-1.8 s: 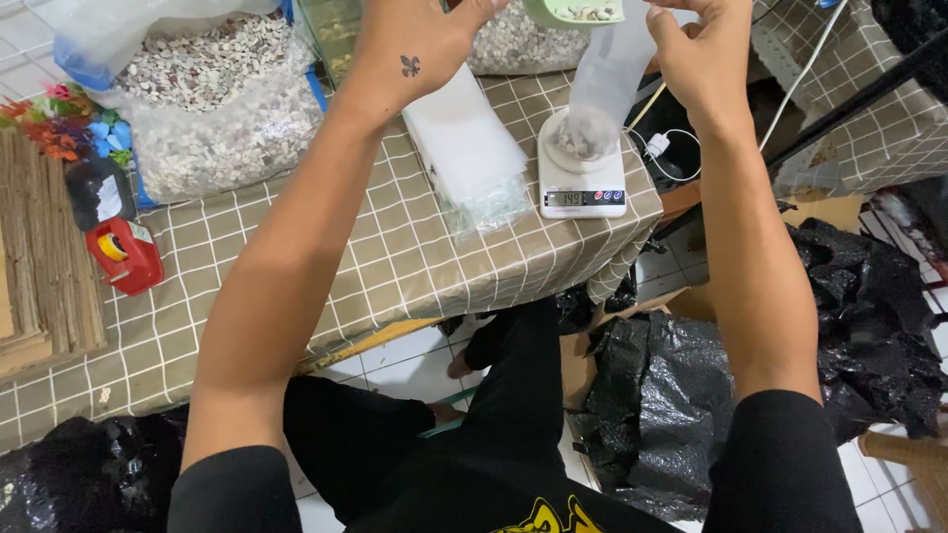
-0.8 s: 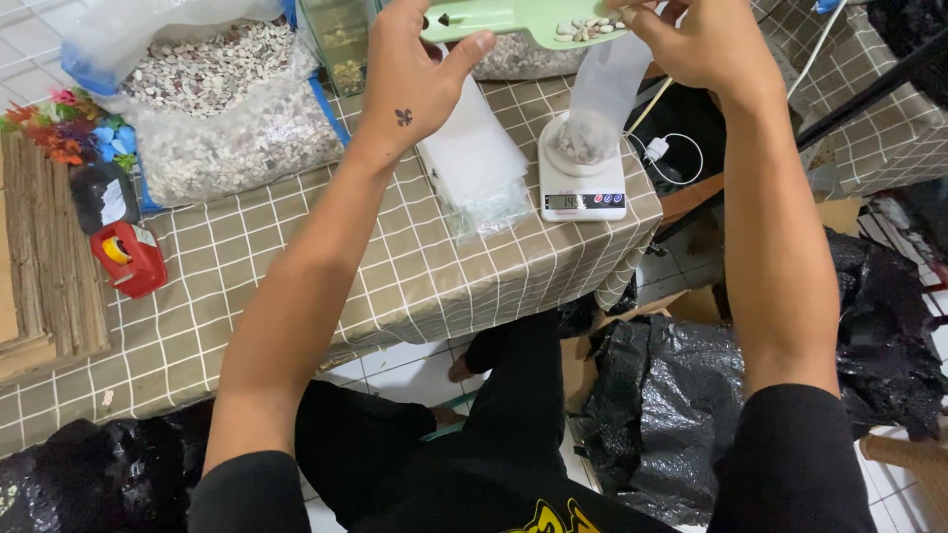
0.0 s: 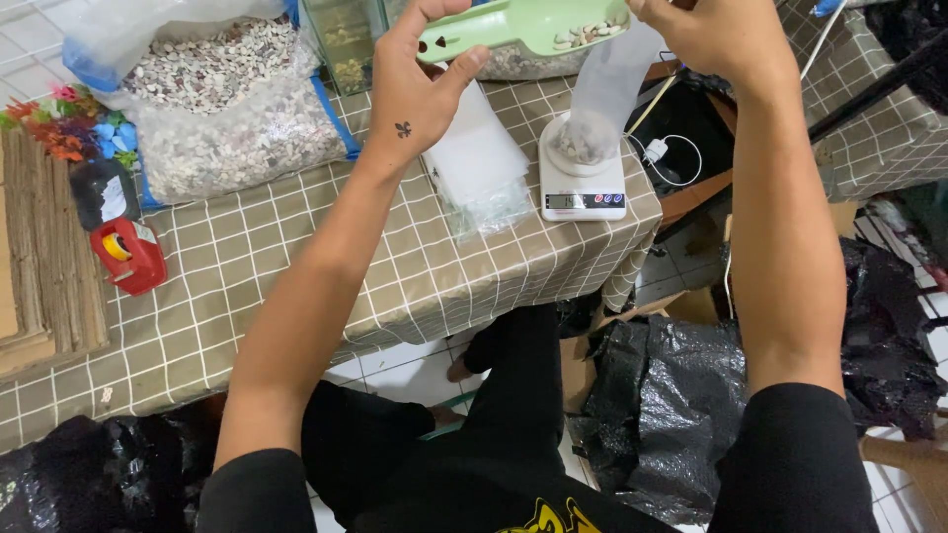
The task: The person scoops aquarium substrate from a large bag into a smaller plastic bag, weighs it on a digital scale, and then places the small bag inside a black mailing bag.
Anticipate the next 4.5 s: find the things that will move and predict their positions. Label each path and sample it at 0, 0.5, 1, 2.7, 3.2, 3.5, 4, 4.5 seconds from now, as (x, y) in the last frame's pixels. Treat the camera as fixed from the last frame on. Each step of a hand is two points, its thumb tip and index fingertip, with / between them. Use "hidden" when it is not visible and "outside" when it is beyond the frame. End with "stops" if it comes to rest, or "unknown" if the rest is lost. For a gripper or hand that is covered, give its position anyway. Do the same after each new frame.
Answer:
green plastic scoop: (539, 27) (533, 28) (533, 32) (501, 23) (252, 41) (157, 68) (196, 86) (203, 96)
small clear bag of gravel: hidden hidden (598, 107) (599, 103) (601, 80) (602, 80) (612, 82) (588, 127)
left hand: (482, 44)/(472, 10) (474, 49)/(463, 12) (477, 47)/(468, 8) (442, 51)/(425, 20) (211, 81)/(183, 57) (146, 116)/(139, 70) (169, 122)/(175, 91) (263, 166)/(210, 119)

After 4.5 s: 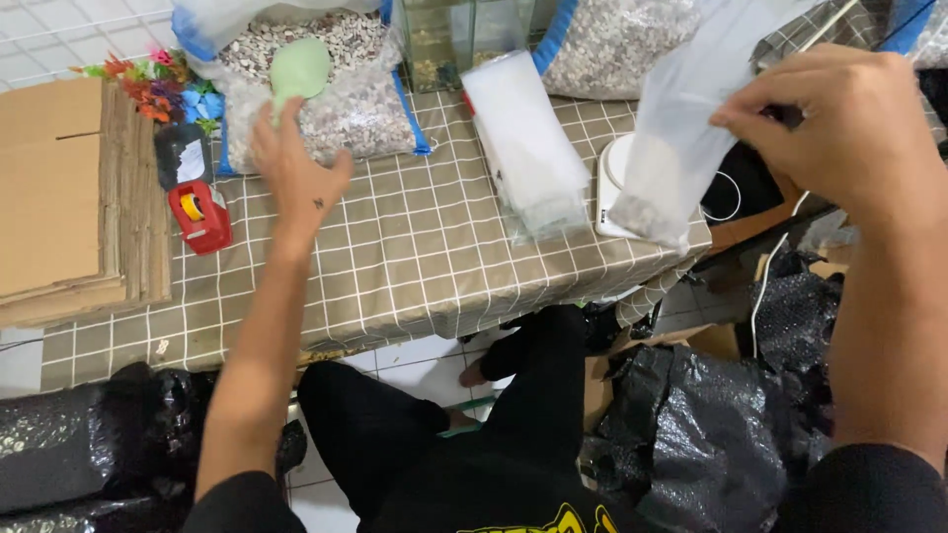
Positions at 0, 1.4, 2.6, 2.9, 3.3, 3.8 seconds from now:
small clear bag of gravel: (678, 148) (403, 239) (418, 210) (419, 234) (399, 231) (406, 308)
left hand: (344, 150)/(305, 100) (289, 218)/(297, 146) (405, 281)/(383, 219) (392, 265)/(416, 280) (368, 275)/(391, 317) (430, 367)/(424, 298)
right hand: (716, 115)/(736, 110) (453, 219)/(453, 170) (438, 224)/(437, 233) (423, 244)/(427, 239) (451, 262)/(456, 296) (440, 298)/(424, 290)

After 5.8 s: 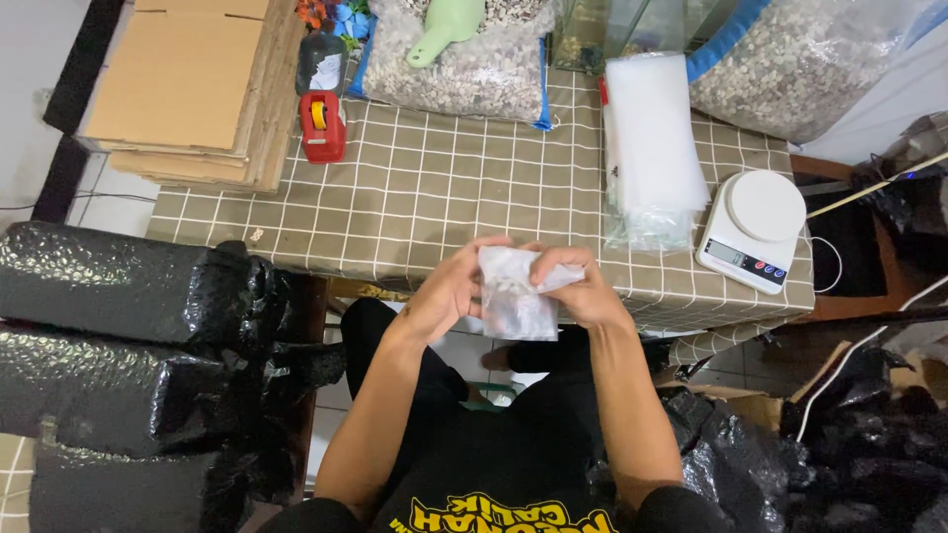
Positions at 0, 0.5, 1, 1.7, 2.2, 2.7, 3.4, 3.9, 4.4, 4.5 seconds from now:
small clear bag of gravel: (518, 290) (526, 269) (525, 278) (540, 171) (561, 94) stops
black plastic bag: hidden hidden hidden hidden hidden (661, 411) (661, 411) (683, 408) (779, 395) (780, 377)
left hand: (472, 259)/(501, 236) (497, 294)/(509, 276) (521, 319)/(514, 311) (548, 184)/(542, 187) (582, 192)/(559, 162) (564, 199)/(570, 166) (574, 207)/(575, 174) (567, 216)/(575, 185) (615, 261)/(631, 253) (647, 304)/(660, 289)
right hand: (520, 291)/(531, 282) (519, 276)/(515, 244) (533, 290)/(528, 237) (616, 330)/(610, 307) (636, 418)/(637, 407) (658, 421)/(675, 424) (696, 403)/(700, 392) (688, 405)/(689, 398) (724, 406)/(731, 390) (721, 396)/(713, 378)

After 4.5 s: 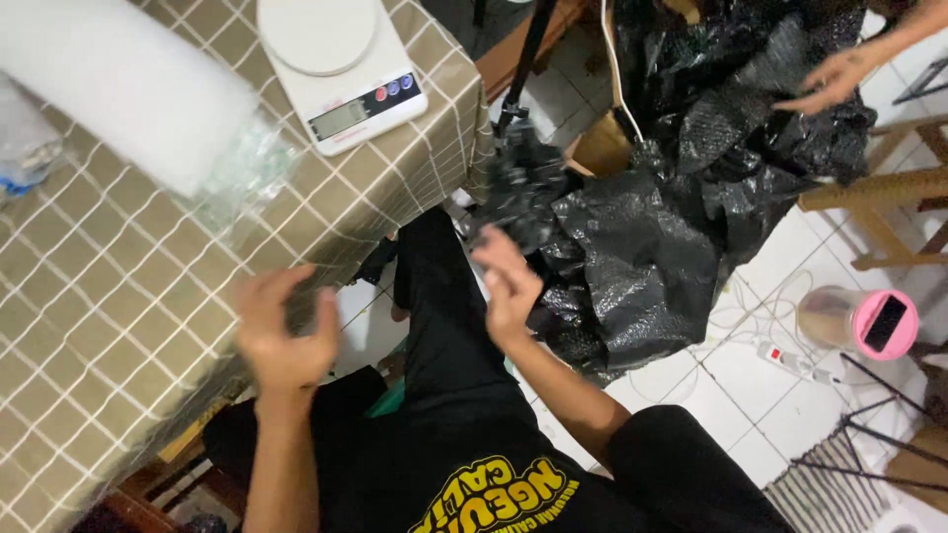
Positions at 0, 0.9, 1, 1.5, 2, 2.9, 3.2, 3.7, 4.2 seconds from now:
black plastic bag: (521, 192) (144, 502) (131, 467) (223, 398) outside outside outside outside outside
left hand: (323, 287)/(307, 270) (123, 529)/(86, 483) outside/(30, 502) (51, 510)/(82, 526) outside outside outside outside outside
right hand: (489, 269)/(474, 253) (123, 415)/(115, 404) (168, 295)/(151, 298) (344, 190)/(358, 233) (211, 445)/(164, 428) outside (59, 318)/(12, 346) (82, 376)/(57, 406) (105, 331)/(82, 335)

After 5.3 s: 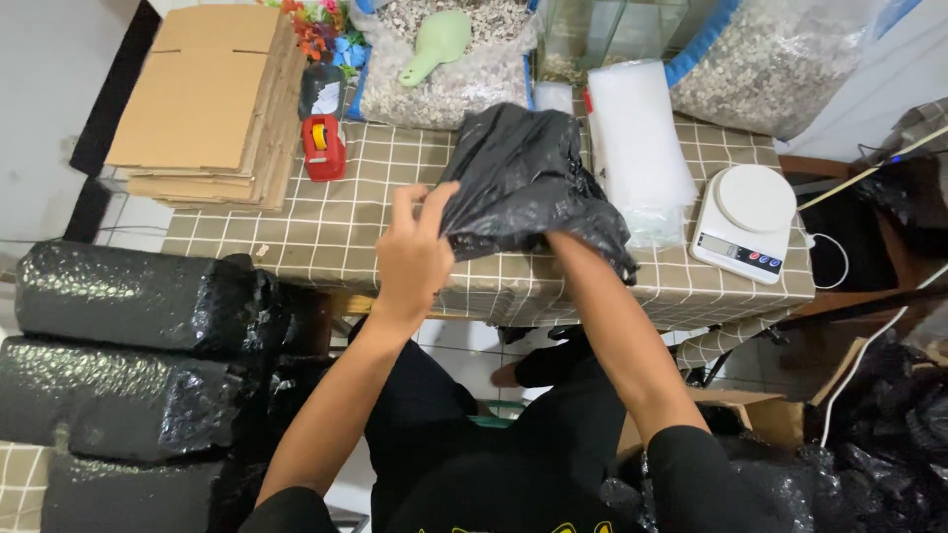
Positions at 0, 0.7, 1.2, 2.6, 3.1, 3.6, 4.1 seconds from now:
small clear bag of gravel: (552, 99) (552, 99) (558, 113) (481, 125) hidden hidden hidden
black plastic bag: (526, 185) (564, 234) (523, 234) (483, 225) (472, 190) (525, 176) (545, 163)
left hand: (431, 223)/(459, 193) (502, 274)/(491, 204) (562, 103)/(540, 104) (483, 120)/(474, 103) (534, 204)/(544, 185) (557, 171)/(551, 168) (506, 177)/(496, 151)
right hand: (477, 232)/(470, 221) (448, 263)/(433, 252) (479, 317)/(481, 314) (562, 188)/(563, 138) (589, 211)/(579, 158) (603, 242)/(575, 189) (685, 64)/(683, 54)

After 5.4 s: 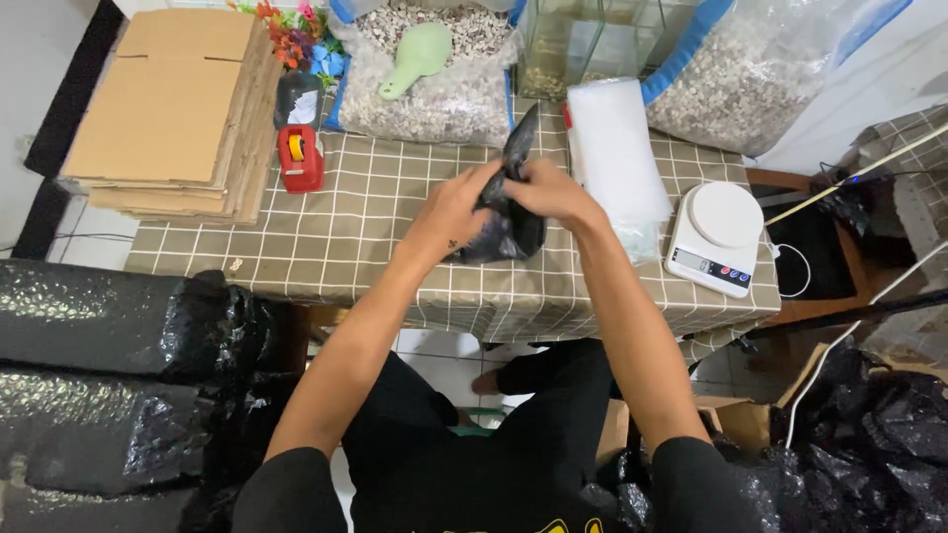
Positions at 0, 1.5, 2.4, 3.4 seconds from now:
black plastic bag: (501, 219) (479, 232) (510, 253) (476, 210)
left hand: (495, 208)/(502, 157) (476, 188)/(482, 180) (498, 211)/(484, 250) (455, 204)/(485, 193)
right hand: (481, 176)/(497, 172) (495, 191)/(522, 223) (491, 205)/(495, 227) (494, 193)/(508, 195)

